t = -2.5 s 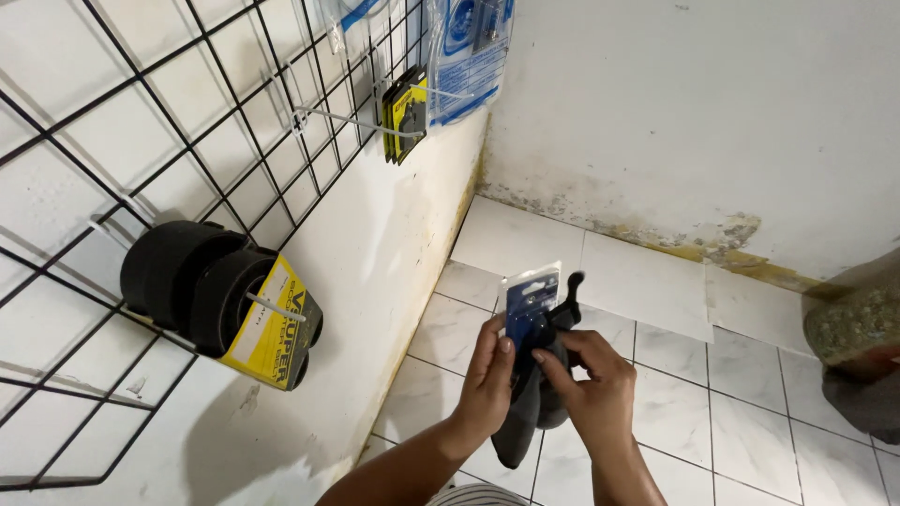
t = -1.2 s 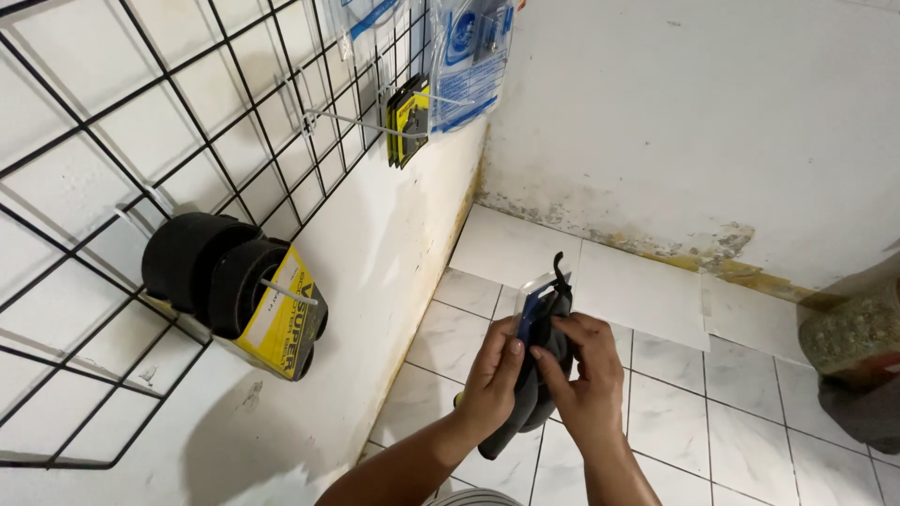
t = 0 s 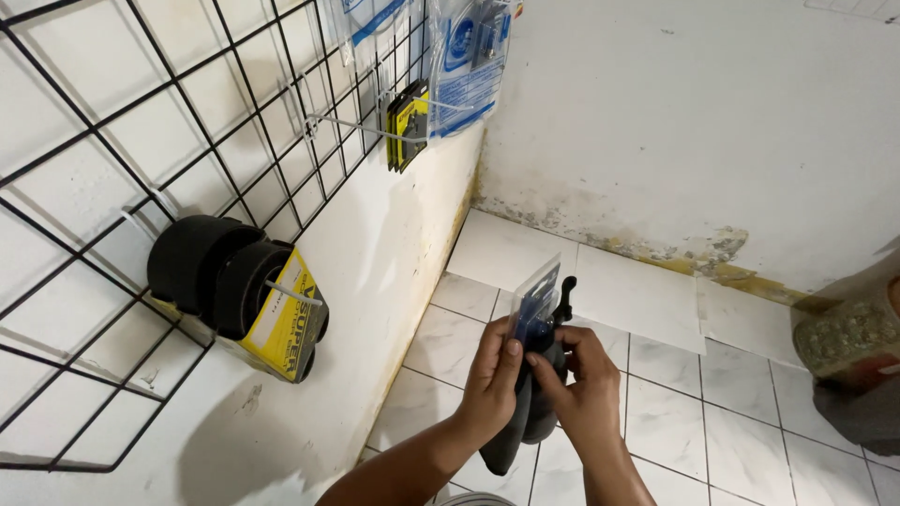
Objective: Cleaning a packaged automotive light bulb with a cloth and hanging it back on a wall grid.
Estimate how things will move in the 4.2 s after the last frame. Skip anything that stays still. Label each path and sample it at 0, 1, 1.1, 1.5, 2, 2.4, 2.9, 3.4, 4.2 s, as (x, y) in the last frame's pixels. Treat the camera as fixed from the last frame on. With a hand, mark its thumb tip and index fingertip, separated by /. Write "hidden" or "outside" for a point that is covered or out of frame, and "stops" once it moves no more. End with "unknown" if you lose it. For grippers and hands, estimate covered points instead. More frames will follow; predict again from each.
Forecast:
dark grey and yellow cloth: (534, 387) (531, 383) (538, 370) (538, 397) (549, 359) (528, 403) (534, 374) (528, 393) (531, 389)
left hand: (518, 345)/(532, 321) (513, 342)/(528, 317) (520, 347)/(534, 322) (524, 352)/(537, 326) (528, 354)/(538, 328) (519, 346)/(532, 322) (516, 351)/(528, 326) (507, 339)/(527, 319) (507, 327)/(522, 310)
right hand: (534, 360)/(551, 338) (538, 363)/(539, 344) (548, 355)/(547, 336) (545, 347)/(560, 322) (546, 353)/(564, 324) (545, 359)/(543, 341) (536, 347)/(551, 321) (543, 355)/(551, 347) (539, 372)/(540, 355)

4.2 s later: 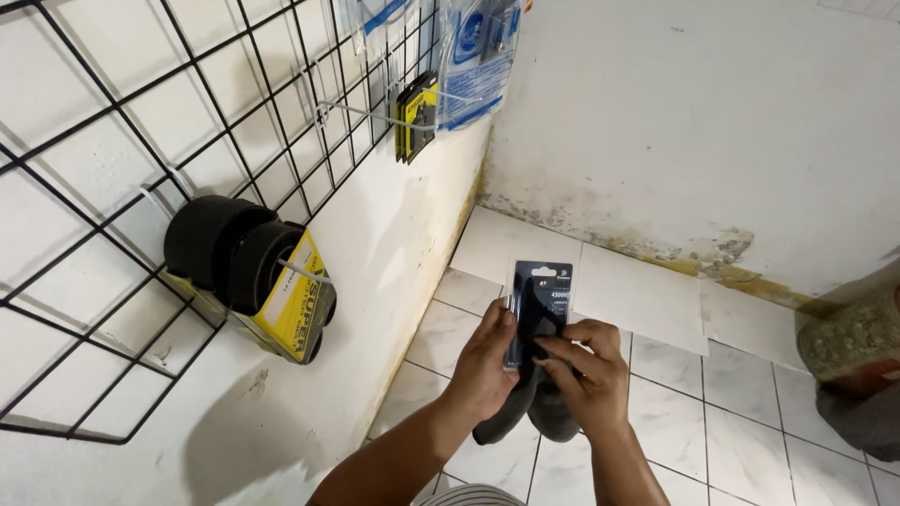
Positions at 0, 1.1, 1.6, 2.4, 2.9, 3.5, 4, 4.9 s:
light bulb in blue blister pack: (536, 309) (523, 306) (526, 312) (528, 310) (530, 311) (542, 315) (539, 313) (517, 302)
dark grey and yellow cloth: (532, 379) (527, 382) (535, 383) (530, 386) (533, 392) (541, 388) (530, 390) (512, 385)
left hand: (509, 317)/(525, 301) (507, 322)/(521, 300) (502, 314)/(517, 303) (501, 313)/(518, 299) (497, 315)/(519, 304) (509, 323)/(527, 310) (516, 334)/(535, 314) (476, 317)/(510, 295)
right hand: (540, 363)/(542, 346) (537, 359)/(532, 344) (549, 358)/(553, 343) (549, 357)/(555, 342) (566, 361)/(563, 342) (556, 373)/(563, 360) (538, 370)/(541, 355) (505, 376)/(506, 334)

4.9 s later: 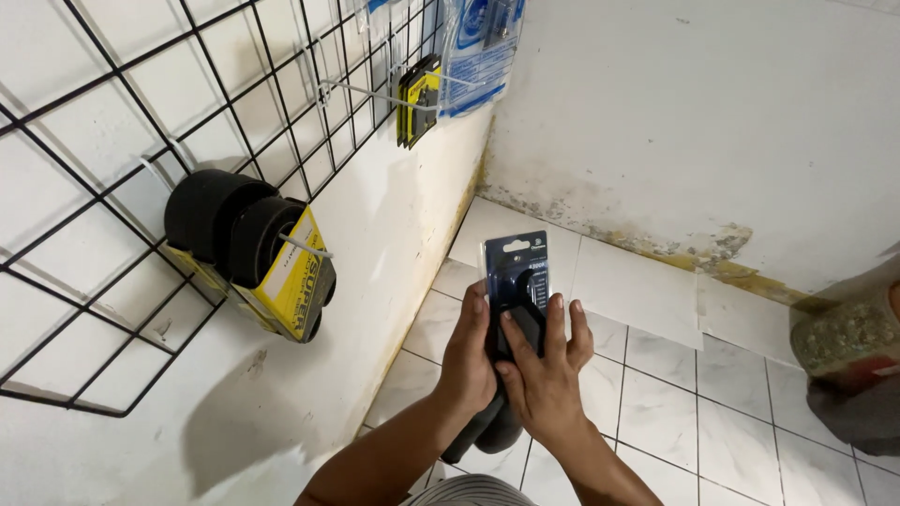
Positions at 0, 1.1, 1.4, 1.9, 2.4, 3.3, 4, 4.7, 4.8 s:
light bulb in blue blister pack: (516, 285) (509, 283) (506, 271) (482, 261) (471, 257) (459, 259) (458, 262) (467, 271) (472, 268)
dark grey and yellow cloth: (509, 368) (520, 364) (511, 356) (498, 328) (487, 324) (462, 326) (464, 318) (468, 332) (469, 325)
left hand: (475, 300)/(509, 278) (471, 289)/(499, 280) (476, 293)/(490, 265) (447, 272)/(467, 247) (434, 265)/(458, 244) (426, 276)/(449, 246) (426, 279)/(449, 250) (435, 285)/(460, 256) (439, 285)/(465, 258)
right hand: (502, 360)/(504, 318) (542, 354)/(534, 329) (519, 356)/(529, 313) (512, 323)/(498, 286) (498, 313)/(485, 277) (458, 321)/(469, 294) (470, 318)/(474, 285) (468, 327)/(475, 300) (471, 323)/(471, 299)

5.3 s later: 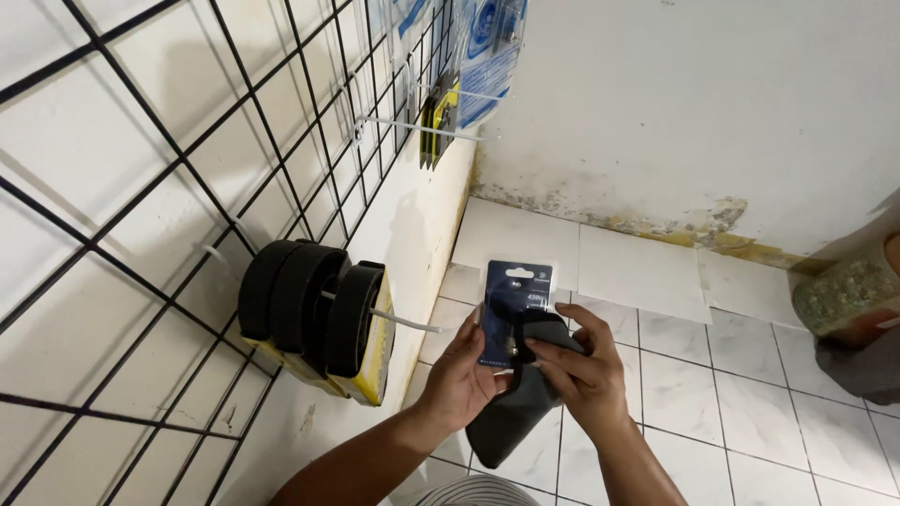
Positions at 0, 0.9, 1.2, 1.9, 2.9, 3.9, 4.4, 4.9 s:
dark grey and yellow cloth: (529, 385) (532, 386) (534, 375) (540, 390) (540, 396) (549, 383) (548, 385) (537, 385)
left hand: (482, 334)/(499, 301) (492, 340)/(514, 319) (487, 341)/(503, 312) (490, 343)/(511, 311) stops
right hand: (534, 364)/(531, 344) (527, 370)/(523, 353) (529, 366)/(528, 348) (539, 374)/(539, 357) (545, 376)/(547, 357) (556, 352)/(553, 333) (559, 357)/(552, 334) (548, 366)/(554, 331)

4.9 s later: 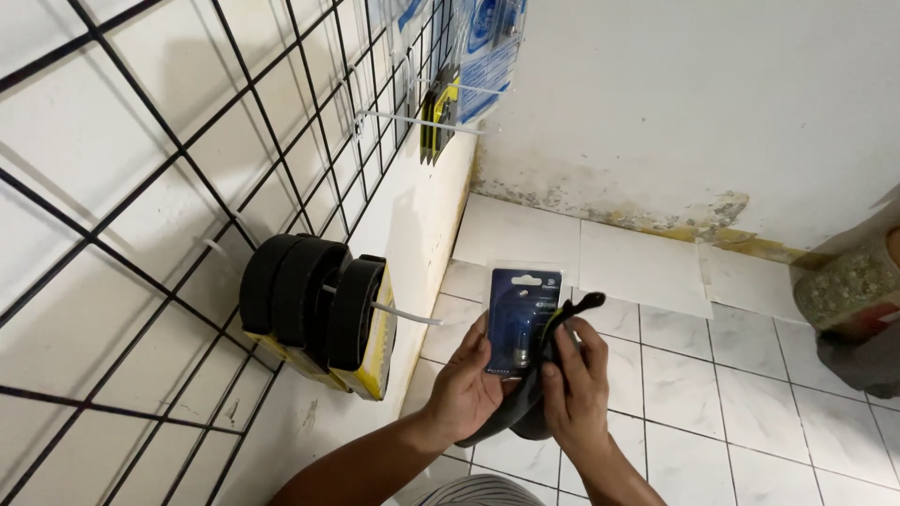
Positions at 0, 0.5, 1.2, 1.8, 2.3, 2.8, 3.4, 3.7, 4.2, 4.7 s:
light bulb in blue blister pack: (522, 320) (502, 303) (523, 320) (531, 340) (529, 333) (528, 335) (524, 329) (514, 319) (514, 317) (523, 316)
dark grey and yellow cloth: (537, 382) (517, 383) (533, 392) (555, 342) (566, 355) (554, 384) (548, 387) (533, 380) (542, 394) (524, 396)
left hand: (487, 342)/(509, 305) (469, 329)/(488, 286) (487, 339)/(512, 304) (502, 349)/(524, 316) (494, 348)/(515, 309) (497, 355)/(518, 315) (494, 350)/(514, 310) (483, 342)/(499, 301) (481, 340)/(498, 300) (480, 343)/(508, 313)
right hand: (548, 364)/(554, 328) (533, 376)/(537, 336) (556, 350)/(561, 315) (550, 332)/(530, 316) (563, 331)/(554, 314) (562, 350)/(567, 322) (565, 353)/(567, 320) (542, 370)/(548, 334) (548, 382)/(552, 369) (509, 383)/(510, 375)

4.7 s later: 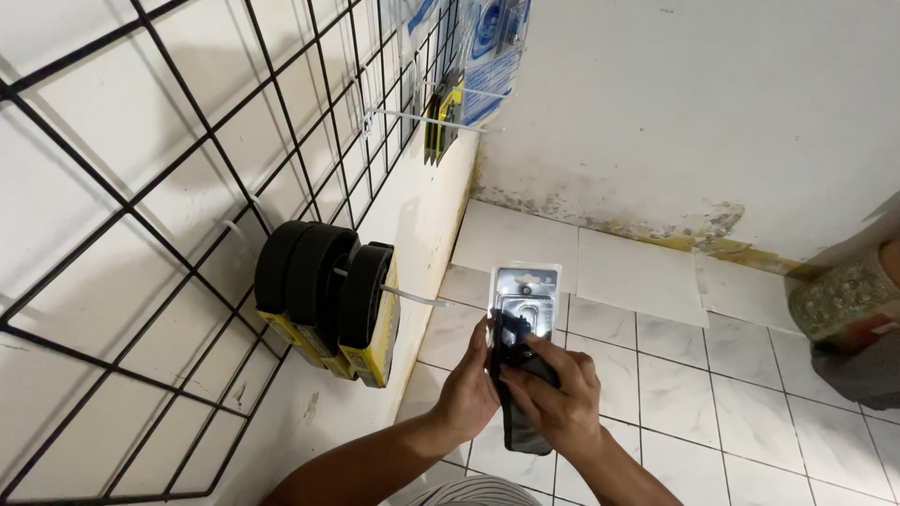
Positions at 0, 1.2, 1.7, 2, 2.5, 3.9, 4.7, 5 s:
light bulb in blue blister pack: (523, 312) (522, 319) (523, 318) (522, 316) (522, 322) (547, 367) (545, 374) (540, 384)
dark grey and yellow cloth: (523, 391) (551, 382) (523, 404) (515, 383) (547, 392) (580, 376) (572, 359) (567, 371)
left hand: (480, 338)/(508, 309) (483, 334)/(507, 311) (479, 337)/(515, 310) (485, 343)/(517, 314) (481, 334)/(513, 314) (514, 359)/(540, 347) (515, 357)/(538, 343) (497, 343)/(539, 350)
right hand: (508, 377)/(510, 370) (550, 379)/(551, 371) (518, 380)/(518, 372) (502, 374)/(504, 365) (544, 380)/(544, 371) (566, 356)/(556, 344) (560, 354)/(546, 344) (562, 375)/(526, 361)

